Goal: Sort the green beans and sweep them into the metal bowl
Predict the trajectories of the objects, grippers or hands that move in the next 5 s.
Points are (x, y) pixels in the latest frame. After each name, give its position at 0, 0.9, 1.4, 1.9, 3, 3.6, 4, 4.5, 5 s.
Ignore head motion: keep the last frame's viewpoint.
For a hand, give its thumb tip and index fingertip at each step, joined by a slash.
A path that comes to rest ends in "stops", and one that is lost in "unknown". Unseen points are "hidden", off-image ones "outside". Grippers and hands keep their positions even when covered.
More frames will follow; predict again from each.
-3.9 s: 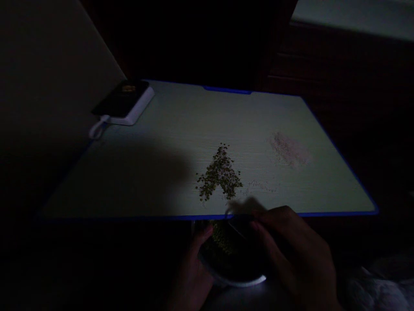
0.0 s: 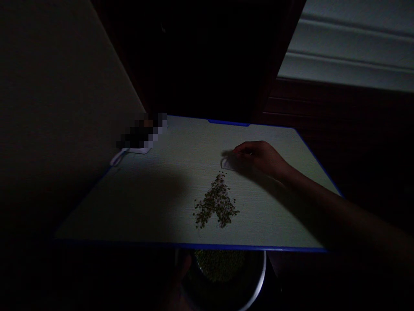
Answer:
clear plastic protractor: (233, 162) (251, 205) (275, 199) (285, 231) (283, 233) (303, 217) (271, 202) (273, 222) (259, 200)
metal bowl: (223, 275) hidden hidden (253, 271) stops
right hand: (239, 157)/(232, 156) (253, 198)/(245, 199) (284, 191)/(272, 187) (283, 224)/(273, 228) (287, 228)/(280, 232) (298, 202)/(285, 200) (270, 193)/(262, 192) (269, 211)/(261, 214) (260, 196)/(251, 198)

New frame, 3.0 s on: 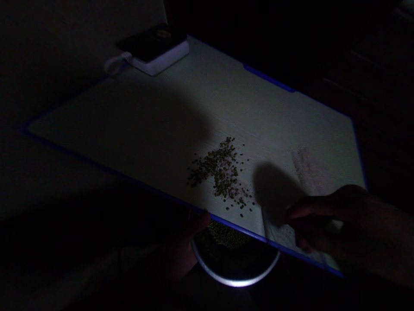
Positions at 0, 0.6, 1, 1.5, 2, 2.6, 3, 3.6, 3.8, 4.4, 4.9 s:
clear plastic protractor: (285, 232) (317, 226) (285, 193) (278, 215) (272, 185) (273, 189) (275, 196) (277, 199) (277, 201) (274, 205) (270, 204)
right hand: (294, 229)/(280, 229) (321, 208)/(303, 197) (289, 183)/(277, 177) (278, 202)/(266, 201) (275, 181)/(262, 178) (282, 182)/(266, 183) (278, 188)/(267, 188) (279, 191)/(270, 190) (279, 192)/(271, 192) (273, 197)/(266, 196) (271, 193)/(263, 192)

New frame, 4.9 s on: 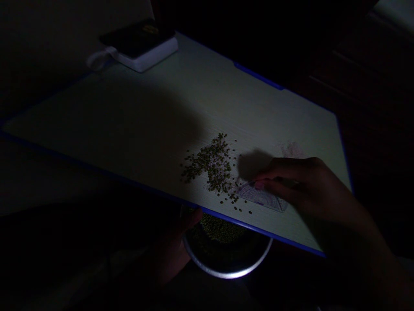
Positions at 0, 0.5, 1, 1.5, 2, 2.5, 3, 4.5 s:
clear plastic protractor: (262, 196) (261, 197) (259, 197) (253, 195) (250, 200) (247, 200) (247, 196) (239, 192)
left hand: (199, 212)/(203, 204) (200, 209)/(208, 207) (201, 210)/(211, 202) (201, 209)/(207, 207) (200, 208)/(208, 199) (200, 208)/(210, 196) (200, 209)/(211, 200) (201, 211)/(209, 196)
right hand: (262, 186)/(255, 185) (261, 187)/(254, 185) (261, 189)/(254, 187) (255, 190)/(246, 189) (259, 196)/(251, 196) (257, 197)/(247, 199) (258, 198)/(248, 197) (247, 193)/(239, 190)

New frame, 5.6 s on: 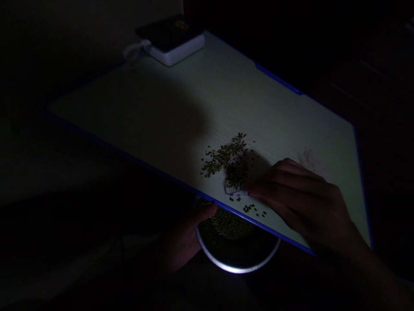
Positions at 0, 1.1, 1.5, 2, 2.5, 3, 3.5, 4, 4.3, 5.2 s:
clear plastic protractor: (242, 190) (243, 194) (251, 191) (249, 190) (246, 192) (240, 197) (251, 210) (251, 211) (291, 171) (290, 193)
left hand: (212, 206)/(222, 199) (213, 205)/(226, 195) (210, 206)/(219, 191) (211, 206)/(223, 197) (210, 206)/(222, 195) (211, 205)/(223, 200) (212, 204)/(224, 195) (208, 203)/(218, 197) (207, 204)/(214, 204) (206, 205)/(208, 200)
right hand: (258, 198)/(248, 193) (261, 203)/(248, 195) (264, 196)/(254, 191) (263, 198)/(250, 191) (261, 202)/(251, 191) (260, 206)/(248, 197) (258, 200)/(249, 198) (263, 201)/(252, 200) (298, 162)/(294, 156) (291, 187)/(281, 181)

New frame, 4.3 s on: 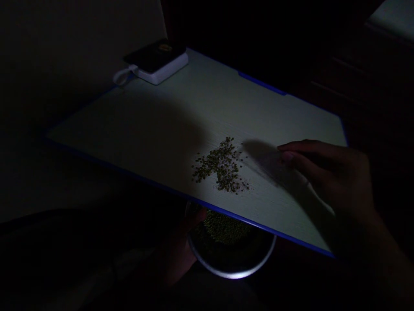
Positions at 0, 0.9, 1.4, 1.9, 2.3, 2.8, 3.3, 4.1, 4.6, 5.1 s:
clear plastic protractor: (278, 168) (279, 190) (261, 184) (275, 192) (278, 194) (274, 197) (270, 200) (271, 213) (277, 213) (277, 199)
metal bowl: (231, 242) (229, 244) (234, 248) (235, 248) (236, 248) (236, 247) (236, 248) (238, 251) (237, 252) (235, 249)
right hand: (283, 160)/(279, 154) (280, 184)/(270, 179) (263, 178)/(252, 175) (277, 187)/(268, 186) (281, 193)/(272, 189) (280, 198)/(269, 198) (275, 197)/(264, 198) (276, 210)/(265, 214) (282, 212)/(271, 215) (281, 201)/(271, 202)

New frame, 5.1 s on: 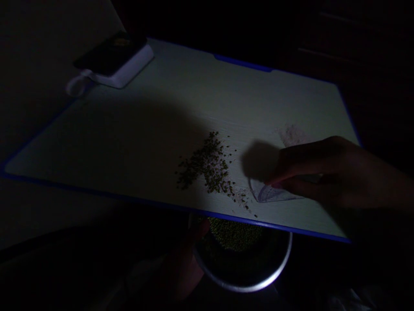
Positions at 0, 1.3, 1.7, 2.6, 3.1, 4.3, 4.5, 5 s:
clear plastic protractor: (276, 193) (265, 202) (262, 206) (262, 203) (263, 188) (263, 197) (261, 196) (262, 204)
left hand: (206, 219)/(209, 211) (210, 220)/(210, 208) (210, 216)/(213, 209) (206, 219)/(212, 213) (208, 219)/(213, 212) (207, 218)/(209, 214) (208, 215)/(217, 215) (209, 216)/(216, 215)
right hand: (281, 195)/(269, 197) (272, 198)/(261, 198) (268, 201)/(255, 206) (270, 200)/(259, 202) (271, 185)/(261, 188) (272, 192)/(261, 195) (270, 191)/(259, 194) (269, 197)/(259, 200)

